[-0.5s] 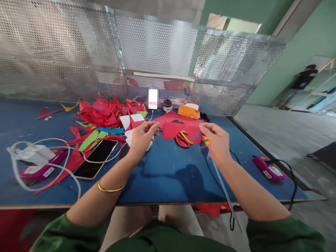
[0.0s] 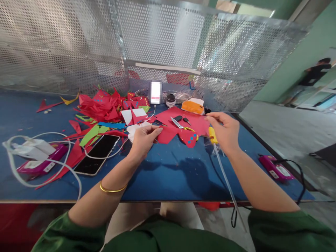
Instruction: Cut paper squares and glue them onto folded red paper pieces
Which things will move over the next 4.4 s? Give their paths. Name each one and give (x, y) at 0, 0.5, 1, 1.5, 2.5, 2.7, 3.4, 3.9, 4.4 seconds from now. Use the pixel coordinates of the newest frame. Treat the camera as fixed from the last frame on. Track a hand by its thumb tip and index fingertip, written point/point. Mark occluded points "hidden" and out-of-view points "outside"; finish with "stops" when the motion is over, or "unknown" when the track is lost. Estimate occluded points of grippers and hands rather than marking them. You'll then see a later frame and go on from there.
folded red paper with blue diamonds: (178, 132) (177, 136) (178, 138) (179, 139) (179, 140) (180, 140) (179, 140) (185, 148) (186, 149)
yellow hot glue gun: (213, 136) (213, 136) (213, 136) (213, 136) (213, 136) (213, 136) (216, 138) (217, 147) (217, 147)
left hand: (163, 128)/(162, 132) (165, 131)/(165, 133) (165, 132)/(165, 134) (166, 133)/(167, 136) (166, 133)/(167, 136) (164, 128)/(167, 136) (166, 133)/(166, 135) (173, 137)/(175, 138) (158, 126)/(163, 129)
right hand: (207, 117)/(204, 116) (180, 135)/(183, 140) (187, 135)/(182, 138) (180, 139)/(186, 144) (182, 138)/(184, 141) (183, 137)/(186, 142) (227, 147)/(220, 138) (186, 142)/(185, 142) (186, 142)/(185, 145)

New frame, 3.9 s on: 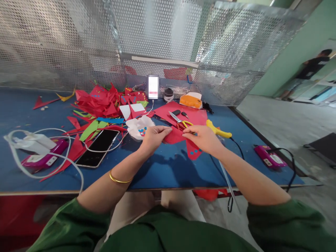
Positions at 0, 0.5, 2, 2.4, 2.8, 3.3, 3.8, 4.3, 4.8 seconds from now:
folded red paper with blue diamonds: (183, 137) (184, 141) (186, 140) (186, 140) (186, 140) (186, 140) (184, 137) (175, 127) (177, 127)
left hand: (171, 129)/(173, 131) (157, 119)/(161, 121) (153, 76)/(174, 81) (168, 92)/(171, 98) (174, 121)/(182, 113) (175, 125)/(177, 127) (180, 130)/(178, 131) (177, 123)/(172, 128) (167, 121)/(169, 130)
right hand: (184, 133)/(183, 134) (184, 134)/(183, 137) (179, 86)/(175, 89) (168, 93)/(164, 100) (184, 85)/(177, 92) (193, 115)/(189, 112) (179, 121)/(176, 122) (182, 120)/(182, 119) (182, 134)/(175, 135)

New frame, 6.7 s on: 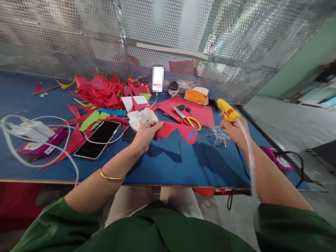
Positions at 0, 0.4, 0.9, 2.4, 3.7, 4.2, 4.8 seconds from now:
folded red paper with blue diamonds: (177, 128) (178, 130) (169, 131) (170, 134) (170, 134) (171, 134) (177, 132)
yellow hot glue gun: (228, 111) (196, 109) (182, 127) (181, 131) (185, 133) (186, 133) (192, 125)
left hand: (165, 122)/(164, 127) (167, 127)/(166, 130) stops
right hand: (222, 121)/(219, 117) (197, 115)/(191, 120) (184, 141)/(183, 138) (181, 141)/(184, 140) (182, 140)/(187, 142) (183, 140)/(187, 141) (190, 132)/(187, 137)

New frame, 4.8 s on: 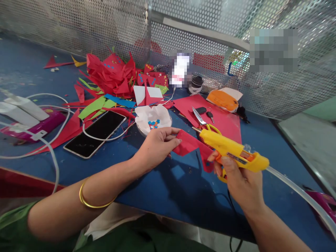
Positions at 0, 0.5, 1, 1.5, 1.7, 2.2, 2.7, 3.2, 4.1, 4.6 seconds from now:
folded red paper with blue diamonds: (196, 145) (196, 147) (202, 150) (201, 150) (204, 154) (172, 161) (162, 166) (162, 167) (180, 157) (202, 152)
yellow hot glue gun: (231, 150) (232, 141) (257, 136) (250, 148) (263, 158) stops
small blue paper square: hidden hidden hidden hidden hidden hidden hidden hidden (184, 120) (208, 135)
left hand: (182, 139)/(185, 134) (184, 140)/(187, 136) (185, 136)/(185, 134) (185, 139)/(186, 137) (189, 141)/(190, 140) (158, 147)/(160, 132) (144, 147)/(147, 133) (142, 148)/(147, 134) (161, 142)/(158, 140) (187, 136)/(187, 130)
right hand: (220, 155)/(212, 159) (224, 143)/(215, 150) (247, 141)/(247, 140) (260, 152)/(252, 145) (231, 135)/(224, 131) (195, 114)/(193, 120) (157, 119)/(156, 124) (149, 122)/(151, 126) (183, 118)/(187, 122) (209, 134)/(209, 140)

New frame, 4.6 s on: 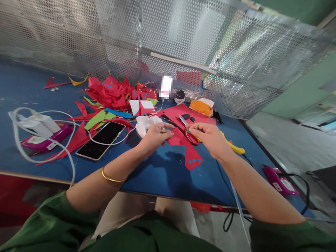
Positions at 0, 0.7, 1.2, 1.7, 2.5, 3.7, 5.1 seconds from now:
small blue paper square: (188, 131) (181, 137) (178, 137) stops
left hand: (175, 134)/(175, 130) (176, 138)/(176, 138) (178, 139)/(177, 140) (179, 139)/(178, 141) (177, 143)/(172, 137) (178, 140)/(177, 140) (179, 141)/(177, 141)
right hand: (188, 130)/(189, 134) (180, 136)/(181, 138) (178, 137)/(179, 139) (183, 134)/(183, 137) (181, 137)/(182, 140) (179, 138)/(180, 141) (179, 139)/(181, 134)

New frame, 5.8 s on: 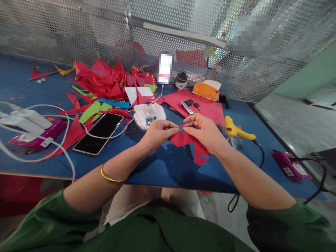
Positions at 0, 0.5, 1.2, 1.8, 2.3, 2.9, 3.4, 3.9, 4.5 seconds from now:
folded red paper with blue diamonds: (191, 141) (193, 140) (194, 134) (195, 130) (189, 118) (182, 117) stops
yellow hot glue gun: (236, 131) (236, 131) (232, 128) (232, 126) (237, 95) (222, 109) (193, 130) (189, 131) (190, 131)
small blue paper square: (181, 130) (182, 128) (179, 122) (178, 120) (172, 111) (168, 107) (165, 111) stops
left hand: (180, 130)/(180, 132) (182, 134)/(182, 135) (181, 128)/(179, 130) (180, 126)/(178, 127) (176, 118)/(172, 120) (169, 116)/(167, 115) (171, 120)/(171, 116) stops
right hand: (183, 128)/(183, 123) (184, 126)/(186, 121) (244, 138)/(236, 129) (237, 134)/(235, 126) (225, 101)/(222, 103) (210, 118)/(204, 120) (186, 135)/(189, 134) (184, 135)/(188, 136) (185, 135)/(191, 137)

